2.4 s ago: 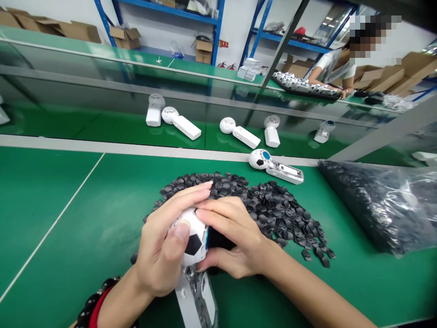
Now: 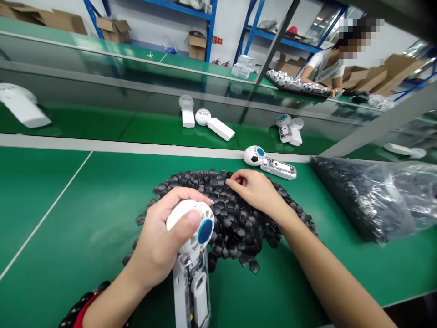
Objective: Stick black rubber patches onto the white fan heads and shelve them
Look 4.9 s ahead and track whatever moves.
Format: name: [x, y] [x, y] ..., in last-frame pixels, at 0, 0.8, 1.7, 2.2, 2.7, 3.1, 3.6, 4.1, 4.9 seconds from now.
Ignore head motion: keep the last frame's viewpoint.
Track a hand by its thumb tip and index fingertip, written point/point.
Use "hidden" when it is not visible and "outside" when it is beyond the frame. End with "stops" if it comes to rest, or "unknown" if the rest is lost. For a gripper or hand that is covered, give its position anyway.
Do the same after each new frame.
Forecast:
white handheld fan: [192, 255] [196, 260] [187, 259] [212, 162] [331, 127] stops
white handheld fan: [214, 124] [214, 124] [214, 124] [214, 124] [250, 124] [185, 204] [190, 260] [197, 257] [192, 257]
black pentagonal rubber patch: hidden hidden hidden hidden hidden hidden hidden [227, 187] [202, 201]
left hand: [202, 207]/[203, 205] [184, 200]/[205, 190] [176, 211]/[204, 198] [124, 170]/[133, 140] [186, 203]/[192, 194] [117, 189]/[135, 144] [202, 198]/[206, 198] [207, 196]/[212, 198] [187, 194]/[203, 193]
right hand: [228, 182]/[231, 187] [204, 212]/[201, 202] [183, 256]/[184, 211] [225, 196]/[222, 146] [255, 125]/[255, 125] [222, 177]/[198, 239] [228, 189]/[220, 192] [226, 187]/[222, 186] [196, 265]/[201, 211]

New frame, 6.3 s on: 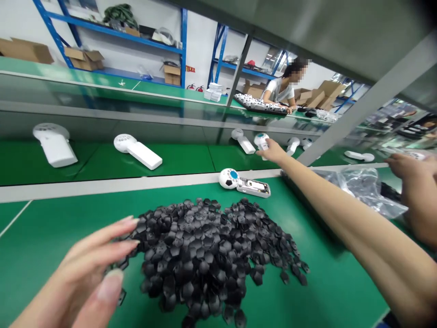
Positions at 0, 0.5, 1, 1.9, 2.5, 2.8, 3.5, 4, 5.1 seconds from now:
white handheld fan: [242, 140] [235, 137] [227, 157] outside outside outside hidden hidden [258, 151]
black pentagonal rubber patch: hidden hidden hidden [160, 280] hidden hidden outside hidden hidden

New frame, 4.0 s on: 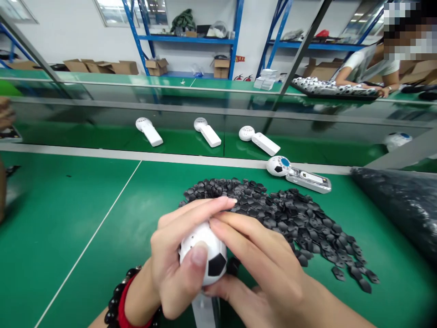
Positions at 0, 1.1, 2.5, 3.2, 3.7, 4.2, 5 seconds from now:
white handheld fan: [204, 273] [319, 137] [386, 138] stops
white handheld fan: [259, 140] [259, 140] [217, 252] [221, 246] [219, 247] [217, 241] [224, 237]
black pentagonal rubber patch: hidden hidden [235, 194] [232, 204] [238, 207] hidden hidden
left hand: [211, 236]/[234, 203] [209, 203]/[215, 192] [218, 198]/[229, 206] [218, 198]/[229, 204] [218, 198]/[229, 203] [213, 194]/[223, 200] [206, 181]/[219, 168]
right hand: [211, 268]/[210, 228] [297, 132]/[298, 132] [245, 190]/[232, 187] [237, 198]/[227, 197] [246, 205]/[234, 198] [230, 216]/[221, 205] [231, 258]/[211, 247]

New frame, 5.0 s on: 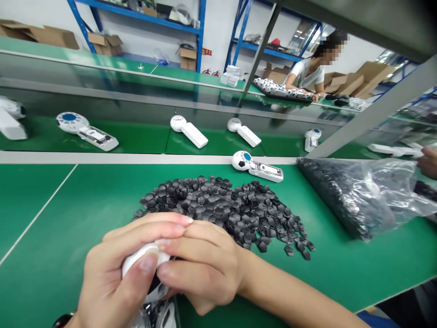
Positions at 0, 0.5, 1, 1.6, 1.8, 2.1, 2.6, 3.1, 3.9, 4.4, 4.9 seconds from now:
white handheld fan: [150, 282] [201, 153] [270, 126] stops
white handheld fan: [244, 132] [244, 132] [253, 124] [136, 275] [163, 269] [167, 267] [163, 268] [153, 287] [155, 285] [153, 262] [228, 123]
white handheld fan: [188, 130] [188, 130] [188, 130] [188, 130] [188, 130] [188, 130] [188, 130] [188, 130] [188, 130] [188, 130] [253, 132]
black pentagonal rubber patch: hidden hidden hidden hidden hidden [180, 214] [167, 215] hidden hidden [151, 217] hidden
left hand: [147, 193]/[171, 172] [137, 190]/[123, 161] [160, 211]/[168, 202] [135, 232]/[152, 203] [176, 235]/[183, 213] [164, 224]/[174, 194] [158, 229]/[178, 196] [158, 256]/[181, 216] [161, 254]/[180, 227] [136, 219]/[159, 199] [160, 216]/[167, 197]
right hand: [182, 284]/[158, 276] [212, 175]/[211, 139] [253, 124]/[253, 129] [202, 193]/[205, 198] [199, 197]/[201, 199] [190, 219]/[178, 219] [160, 287]/[163, 219] [150, 313]/[161, 231] [146, 319]/[154, 246] [139, 322]/[151, 218] [239, 128]/[241, 124]

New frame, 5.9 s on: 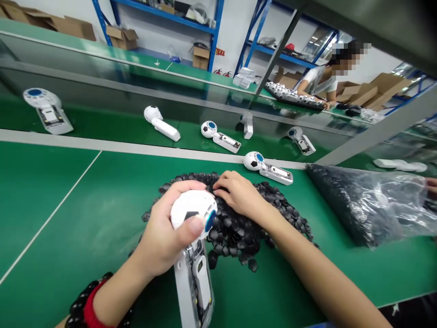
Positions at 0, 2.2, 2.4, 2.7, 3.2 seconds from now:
white handheld fan: [194, 248] [282, 120] [284, 131] stops
white handheld fan: [221, 136] [221, 136] [270, 128] [170, 181] [183, 242]
left hand: [204, 214]/[200, 190] [206, 187]/[201, 178] [186, 185]/[186, 183] [184, 174]/[158, 147] [174, 184]/[187, 186]
right hand: [218, 189]/[215, 191] [262, 131]/[263, 124] [253, 140]/[255, 135] [209, 179]/[211, 161] [211, 190]/[213, 194]

